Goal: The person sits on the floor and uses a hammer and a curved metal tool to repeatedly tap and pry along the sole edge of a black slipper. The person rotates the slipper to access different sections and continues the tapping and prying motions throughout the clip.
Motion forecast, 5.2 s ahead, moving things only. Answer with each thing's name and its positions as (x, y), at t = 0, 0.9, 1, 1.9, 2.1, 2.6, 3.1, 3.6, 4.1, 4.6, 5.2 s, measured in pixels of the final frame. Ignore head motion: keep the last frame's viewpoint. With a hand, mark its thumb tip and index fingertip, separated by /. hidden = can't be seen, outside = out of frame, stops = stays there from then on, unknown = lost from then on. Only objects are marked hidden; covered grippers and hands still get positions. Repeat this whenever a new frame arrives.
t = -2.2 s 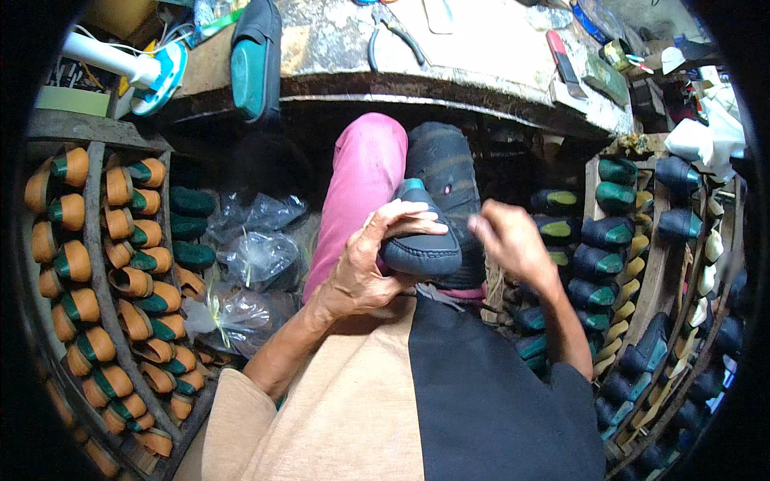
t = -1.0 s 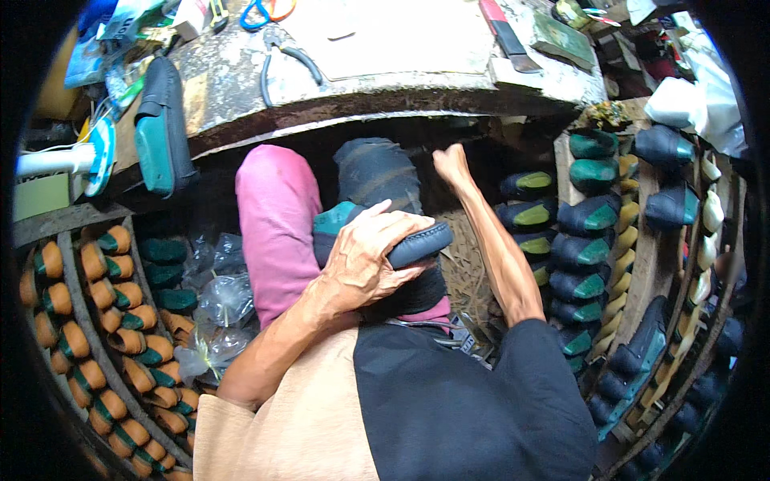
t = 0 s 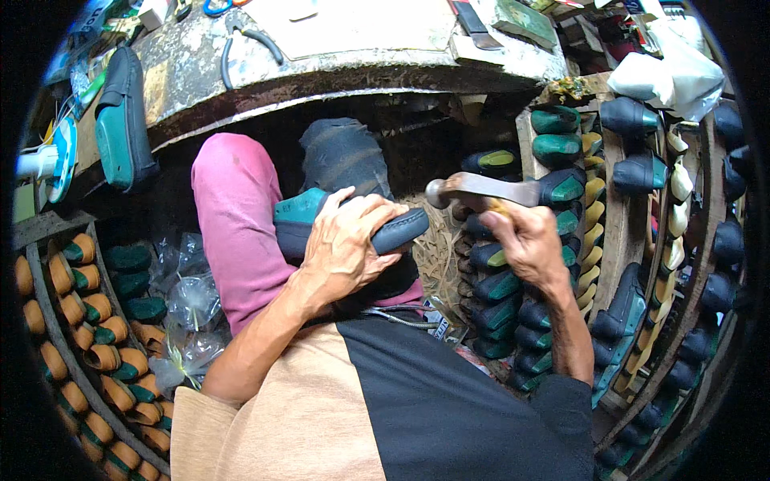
black slipper on a green last: (349, 226) (357, 241) (346, 241) (317, 258) (317, 246) (289, 250) (357, 233) (351, 225) (304, 205) (322, 206) (322, 212)
cobbler's hammer with wooden handle: (493, 202) (450, 209) (465, 210) (383, 223) (430, 271) (413, 256) (497, 267) (489, 194) (456, 216) (511, 213) (464, 178)
left hand: (395, 250)/(404, 211) (379, 281)/(385, 238) (367, 284)/(375, 240) (338, 311)/(335, 264) (337, 292)/(336, 247) (291, 291)/(285, 251) (384, 261)/(388, 228) (395, 250)/(404, 206) (402, 224)/(385, 148) (359, 216)/(324, 159) (354, 223)/(321, 182)
right hand: (483, 222)/(486, 219) (439, 243)/(485, 226) (440, 239)/(490, 221) (393, 252)/(431, 255) (425, 290)/(449, 264) (397, 274)/(401, 262) (483, 265)/(476, 261) (481, 206)/(499, 216) (459, 227)/(443, 248) (500, 216)/(475, 235) (457, 190)/(449, 213)

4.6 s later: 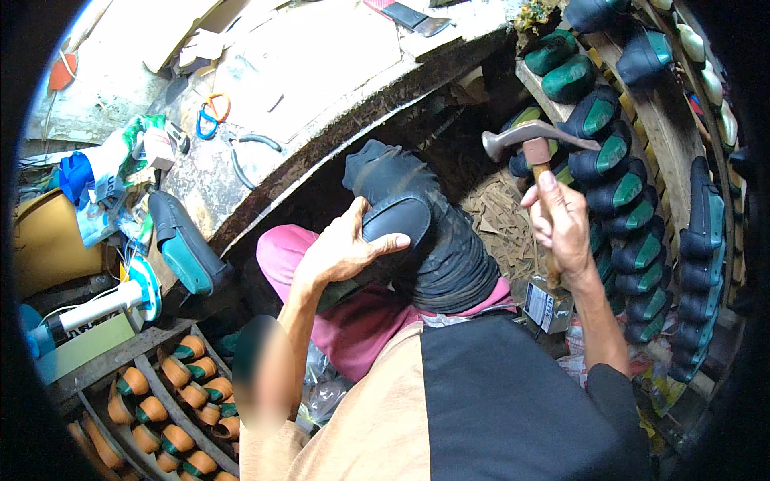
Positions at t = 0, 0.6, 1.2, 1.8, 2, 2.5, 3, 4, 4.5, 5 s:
black slipper on a green last: (375, 244) (377, 249) (369, 254) (368, 254) (373, 252) (343, 290) (372, 253) (372, 262) (347, 280) (350, 291)
cobbler's hammer with wooden handle: (541, 174) (484, 163) (441, 147) hidden hidden hidden hidden hidden hidden hidden
curved metal lasting pliers: (467, 316) (467, 316) (467, 316) (467, 316) (467, 316) (464, 322) (470, 317) (433, 280) (383, 308) (374, 308)
left hand: (406, 241)/(363, 203) (405, 248)/(368, 224) (337, 230)/(348, 215) (323, 240)/(348, 216) (339, 235)/(355, 212) (262, 252)/(305, 217) (346, 191)/(357, 190) (366, 239)/(356, 215) (311, 297)/(289, 275) (332, 308)/(310, 289)
right hand: (532, 183)/(519, 212) (480, 179)/(489, 201) (444, 153)/(450, 152) (477, 217)/(477, 214) (475, 297)/(485, 282) (470, 326)/(494, 307) (472, 323)/(496, 309) (442, 304)/(445, 303) (398, 326)/(407, 333) (401, 323)/(431, 314)

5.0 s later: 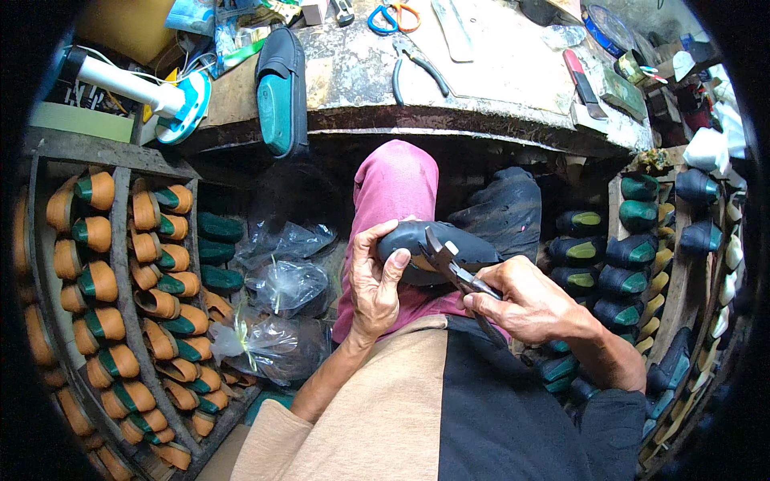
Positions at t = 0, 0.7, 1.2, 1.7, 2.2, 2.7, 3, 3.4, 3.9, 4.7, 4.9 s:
black slipper on a green last: (436, 250) (436, 242) (441, 243) (436, 247) (446, 242) (444, 246) (446, 256) (438, 263) (439, 219) (449, 209) (449, 207)
curved metal lasting pliers: (460, 277) (467, 279) (472, 274) (469, 268) (466, 283) (472, 307) (531, 266) (455, 261) (531, 109) (485, 62) (469, 136)
left hand: (407, 254)/(394, 224) (422, 255)/(383, 211) (433, 250)/(426, 217) (430, 244)/(425, 216) (444, 249)/(429, 209) (449, 239)/(428, 226) (468, 267)/(440, 239) (469, 274)/(439, 242) (432, 187)/(413, 167) (443, 183)/(434, 166) (446, 182)/(435, 166)
right hand: (468, 303)/(487, 310) (471, 314)/(490, 307) (477, 309)/(491, 305) (475, 304)/(495, 309) (456, 307)/(468, 308) (474, 334)/(487, 346) (512, 306)/(516, 334) (475, 281)/(499, 314) (529, 135)/(541, 133) (485, 87)/(490, 85) (456, 154)/(461, 165)

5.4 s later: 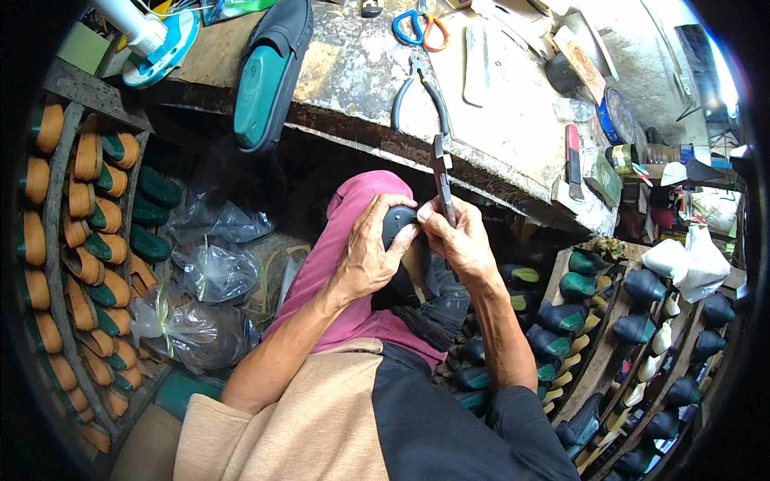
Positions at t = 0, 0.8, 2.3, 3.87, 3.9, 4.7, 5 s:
black slipper on a green last: (404, 253) (400, 250) (422, 346) (443, 296) (444, 297) (435, 298) (436, 298)
curved metal lasting pliers: (444, 186) (449, 248) (449, 330) (456, 325) (457, 327) (442, 327) (483, 350)
left hand: (415, 227)/(408, 205) (405, 225)/(398, 201) (423, 372)/(450, 317) (471, 289)/(471, 270) (471, 290)/(471, 271) (462, 294)/(467, 272) (467, 310)/(473, 281)
right hand: (419, 211)/(421, 220) (434, 278)/(441, 254) (430, 351)/(445, 346) (443, 342)/(455, 351) (442, 343)/(453, 352) (433, 344)/(443, 349) (471, 367)/(471, 386)

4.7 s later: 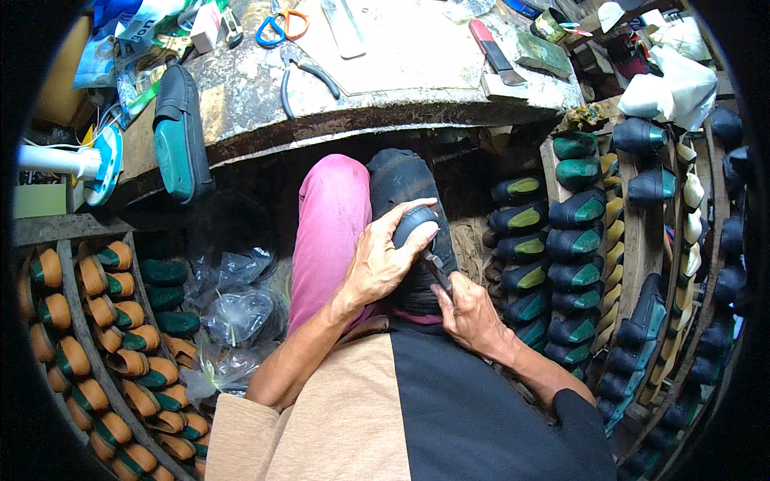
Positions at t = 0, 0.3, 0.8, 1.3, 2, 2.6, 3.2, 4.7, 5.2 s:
black slipper on a green last: (409, 247) (411, 246) (392, 232) (385, 233) (400, 227) (393, 231) (384, 238) (400, 224) (398, 221)
curved metal lasting pliers: (438, 272) (489, 278) (461, 73) (408, 44) (425, 149) (440, 191) (409, 202) (446, 238) (436, 213)
left hand: (431, 230)/(431, 207) (446, 243)/(441, 213) (417, 190)/(415, 168) (409, 191)/(414, 171) (423, 194)/(406, 158) (413, 195)/(394, 157) (411, 196)/(390, 154) (404, 239)/(397, 174) (410, 238)/(393, 182)
right hand: (436, 292)/(450, 293) (483, 301)/(495, 321) (452, 96)/(463, 97) (422, 61)/(424, 48) (416, 178)/(425, 187) (437, 223)/(441, 195) (421, 232)/(421, 189) (452, 258)/(461, 266) (454, 232)/(479, 229)

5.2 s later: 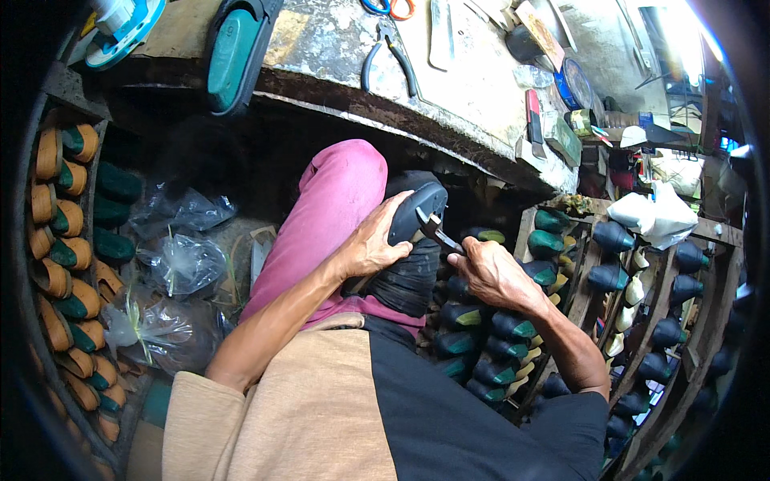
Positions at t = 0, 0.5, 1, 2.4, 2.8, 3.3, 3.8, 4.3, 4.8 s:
curved metal lasting pliers: (440, 236) (432, 259) (418, 284) (474, 88) (471, 155) (453, 179) (445, 181) (451, 222) (475, 218)
left hand: (406, 248)/(409, 192) (417, 229)/(409, 199) (437, 226)/(431, 189) (420, 196)/(418, 168) (426, 205)/(427, 174) (431, 219)/(434, 184) (429, 217)/(432, 182) (432, 211)/(429, 183) (429, 211)/(425, 181)
right hand: (452, 258)/(472, 263) (429, 270)/(427, 294) (419, 292)/(410, 317) (482, 107)/(494, 101) (453, 178)/(453, 187) (437, 203)/(439, 215) (430, 205)/(433, 212) (444, 250)/(460, 217) (453, 253)/(475, 205)

